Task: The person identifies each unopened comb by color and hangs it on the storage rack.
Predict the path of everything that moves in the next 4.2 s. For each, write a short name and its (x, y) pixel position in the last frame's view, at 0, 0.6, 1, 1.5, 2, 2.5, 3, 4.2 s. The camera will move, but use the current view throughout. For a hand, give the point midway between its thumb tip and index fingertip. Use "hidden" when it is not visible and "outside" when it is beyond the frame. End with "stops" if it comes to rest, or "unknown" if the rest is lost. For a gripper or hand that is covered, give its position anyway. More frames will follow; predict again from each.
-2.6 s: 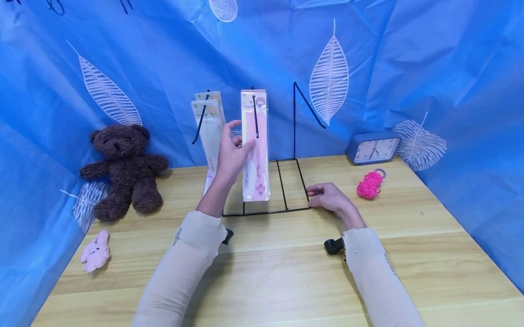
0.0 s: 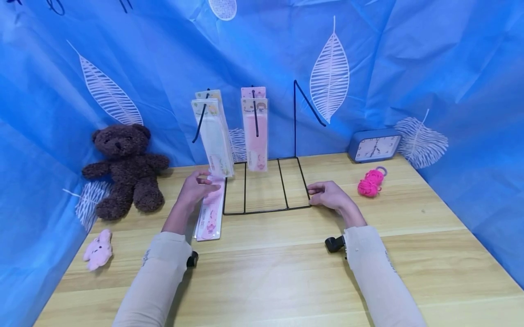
pink comb in clear packet with pink header: (210, 209) (211, 207) (215, 206) (214, 205) (201, 206) (191, 197) (182, 180) (175, 157)
left hand: (212, 179) (207, 186) (208, 187) (204, 186) (191, 188) (177, 176) (169, 166) (162, 142)

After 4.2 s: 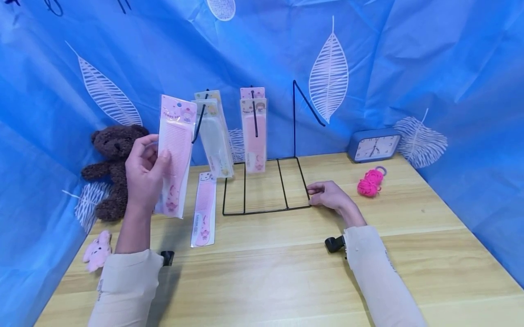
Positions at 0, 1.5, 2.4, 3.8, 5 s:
pink comb in clear packet with pink header: (174, 158) (217, 168) (224, 172) (235, 163) (253, 148)
left hand: (161, 142) (206, 153) (219, 154) (232, 141) (245, 132)

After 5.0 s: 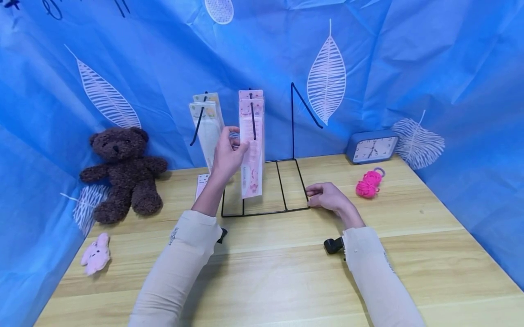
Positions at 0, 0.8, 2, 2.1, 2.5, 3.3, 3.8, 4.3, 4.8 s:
pink comb in clear packet with white header: (201, 185) (201, 185) (201, 185) (201, 185) (201, 185) (204, 211) (203, 210) (199, 204) (192, 198)
left hand: (243, 134) (237, 153) (195, 180) (195, 182) (193, 187) (200, 193) (200, 192) (193, 188) (184, 180)

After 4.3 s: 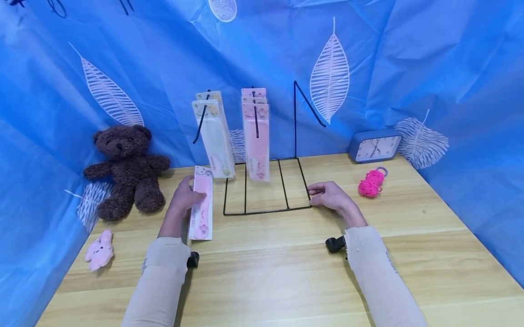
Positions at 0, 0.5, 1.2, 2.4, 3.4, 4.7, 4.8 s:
pink comb in clear packet with white header: (201, 203) (195, 196) (184, 182) (173, 155) (177, 148) (224, 174) (224, 174)
left hand: (196, 186) (187, 178) (172, 168) (156, 146) (159, 143) (213, 163) (213, 162)

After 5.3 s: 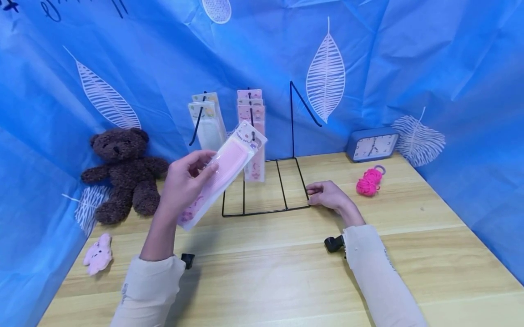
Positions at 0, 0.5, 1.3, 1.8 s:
pink comb in clear packet with white header: (223, 174) (229, 169) (242, 159) hidden
left hand: (215, 159) (221, 155) (232, 151) unknown

